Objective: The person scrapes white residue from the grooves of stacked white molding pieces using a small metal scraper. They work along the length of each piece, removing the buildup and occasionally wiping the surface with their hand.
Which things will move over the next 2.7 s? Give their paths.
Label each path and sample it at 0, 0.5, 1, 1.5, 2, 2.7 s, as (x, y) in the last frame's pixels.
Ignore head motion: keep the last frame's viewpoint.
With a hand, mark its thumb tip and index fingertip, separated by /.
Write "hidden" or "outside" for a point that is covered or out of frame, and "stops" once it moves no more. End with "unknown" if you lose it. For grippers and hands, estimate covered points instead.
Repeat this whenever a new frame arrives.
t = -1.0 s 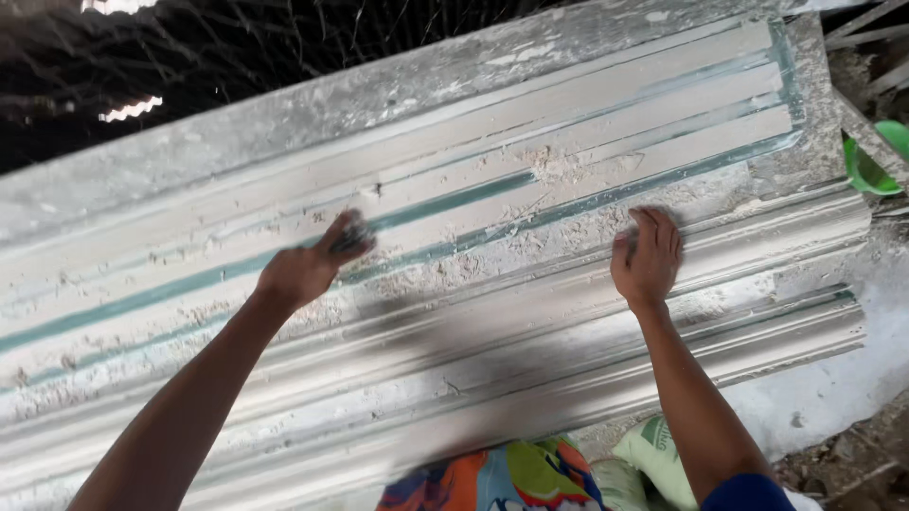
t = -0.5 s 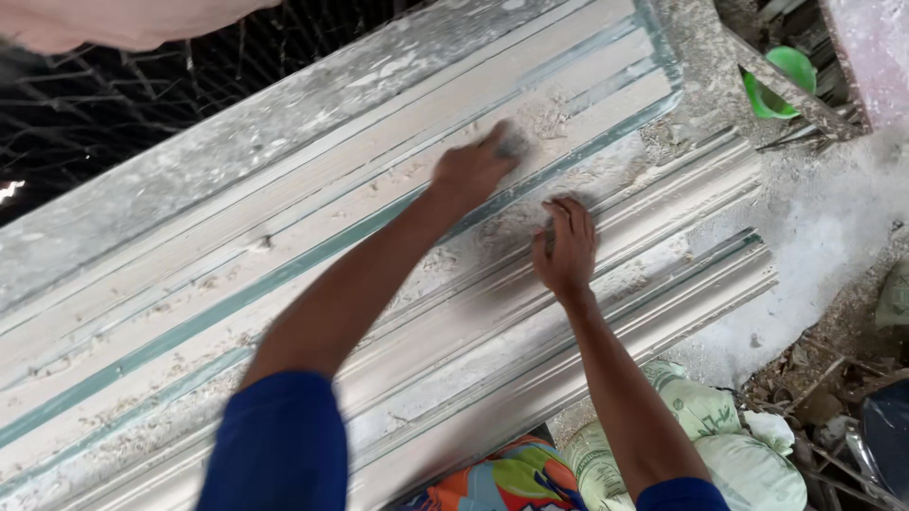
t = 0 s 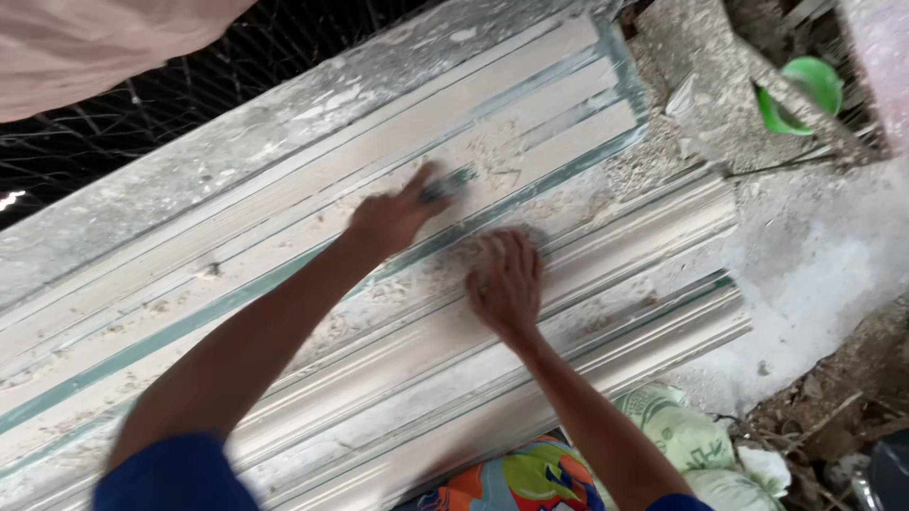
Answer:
small metal scraper: (443, 186) (427, 197) (610, 95) (422, 339) outside outside
left hand: (418, 214)/(452, 200) (410, 225)/(451, 208) (581, 132)/(619, 111) (436, 378)/(426, 332) outside outside
right hand: (474, 269)/(482, 237) (610, 202)/(621, 163) (613, 201)/(624, 156) (606, 197)/(617, 162) (399, 422)/(395, 397) outside

